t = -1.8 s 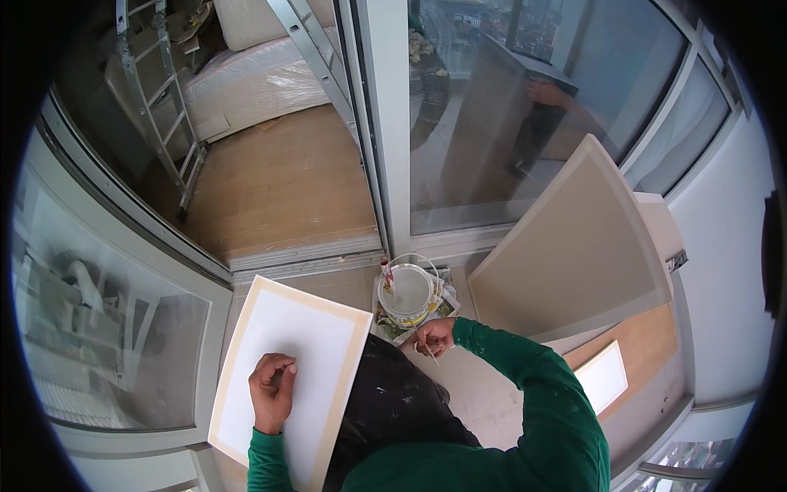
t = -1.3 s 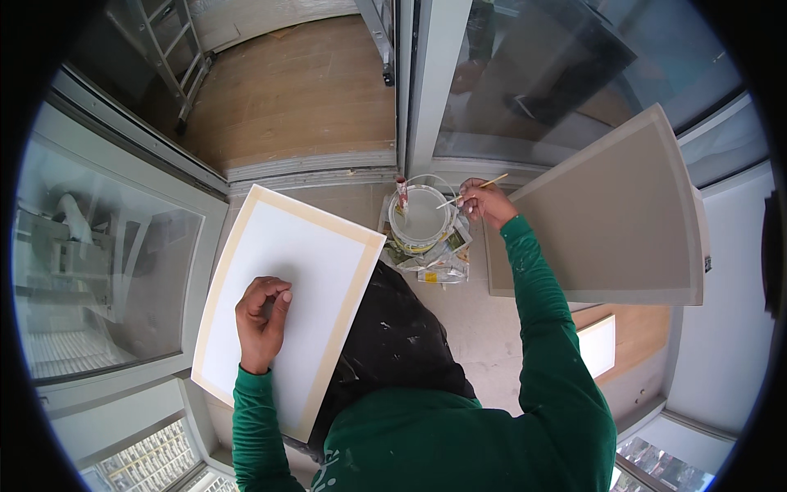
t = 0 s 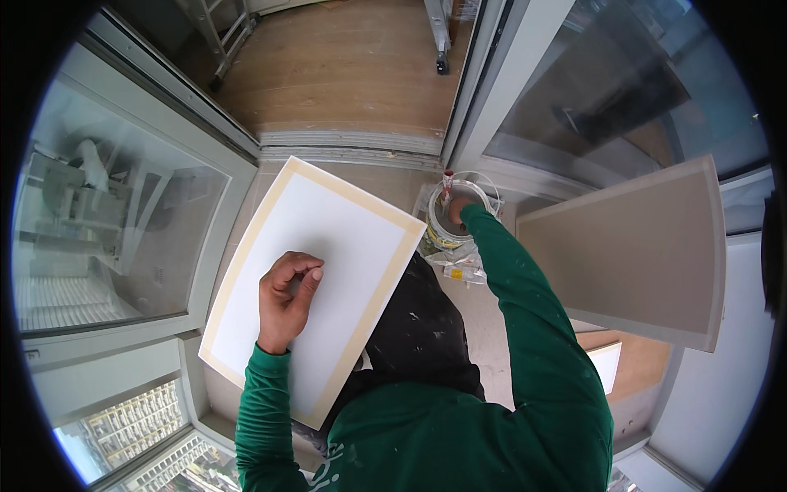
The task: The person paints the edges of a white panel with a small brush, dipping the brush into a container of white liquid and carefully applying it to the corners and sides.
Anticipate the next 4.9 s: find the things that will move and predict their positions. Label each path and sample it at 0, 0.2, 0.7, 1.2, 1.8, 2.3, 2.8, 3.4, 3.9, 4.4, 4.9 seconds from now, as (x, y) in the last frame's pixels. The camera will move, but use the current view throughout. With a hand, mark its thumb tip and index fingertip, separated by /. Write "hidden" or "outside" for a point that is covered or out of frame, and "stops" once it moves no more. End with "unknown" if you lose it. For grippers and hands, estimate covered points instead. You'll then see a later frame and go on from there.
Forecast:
white panel with masking-taped border: (312, 285) (307, 291) (307, 291) (314, 290) (298, 308) (312, 317) (312, 307) (305, 291) stops
small thin wooden paintbrush: hidden hidden (484, 219) (484, 224) (490, 223) (485, 237) (489, 243) (465, 297) (443, 314) (443, 314) (439, 322)
left hand: (317, 273)/(318, 268) (312, 275)/(312, 270) (271, 262)/(239, 240) (265, 275)/(222, 260) (251, 288)/(202, 277) (327, 308)/(321, 276) (355, 270)/(358, 243) (351, 229)/(348, 204) unknown
right hand: (452, 212)/(455, 209) (442, 214)/(444, 208) (473, 217)/(475, 214) (475, 220)/(476, 215) (477, 222)/(478, 216) (478, 236)/(479, 229) (481, 238)/(482, 232) (459, 297)/(458, 288) (420, 311)/(419, 302) (418, 310)/(419, 300) (415, 318)/(414, 311)

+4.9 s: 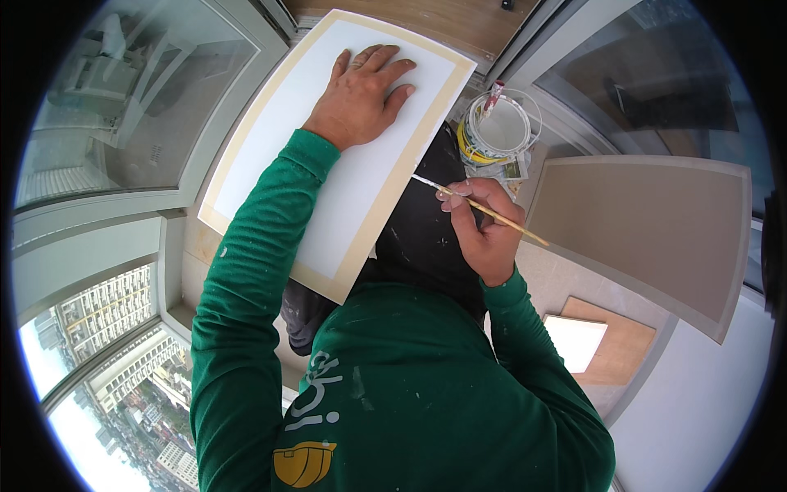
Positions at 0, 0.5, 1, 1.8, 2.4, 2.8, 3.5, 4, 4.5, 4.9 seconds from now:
small thin wooden paintbrush: (480, 208) (480, 205) (485, 196) (468, 221) (465, 228) (477, 203) (489, 191) (489, 190) (461, 233) (463, 226)
right hand: (454, 196)/(455, 188) (454, 193)/(456, 184) (457, 187)/(458, 179) (440, 211)/(442, 202) (437, 221)/(438, 213) (449, 195)/(451, 188) (462, 181)/(464, 173) (462, 180)/(464, 172) (432, 226)/(433, 217) (435, 222)/(436, 214)

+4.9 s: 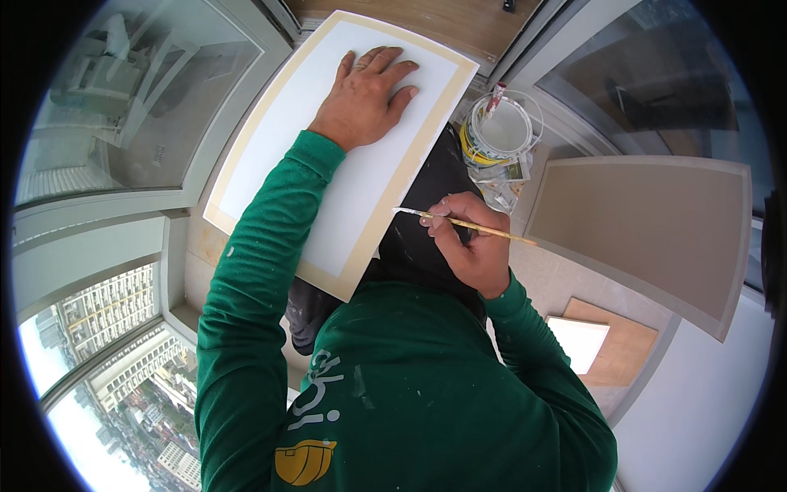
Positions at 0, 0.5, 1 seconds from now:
small thin wooden paintbrush: (465, 225) (458, 244) (477, 213)
right hand: (437, 221)/(438, 213) (430, 233)/(431, 224) (449, 206)/(450, 194)

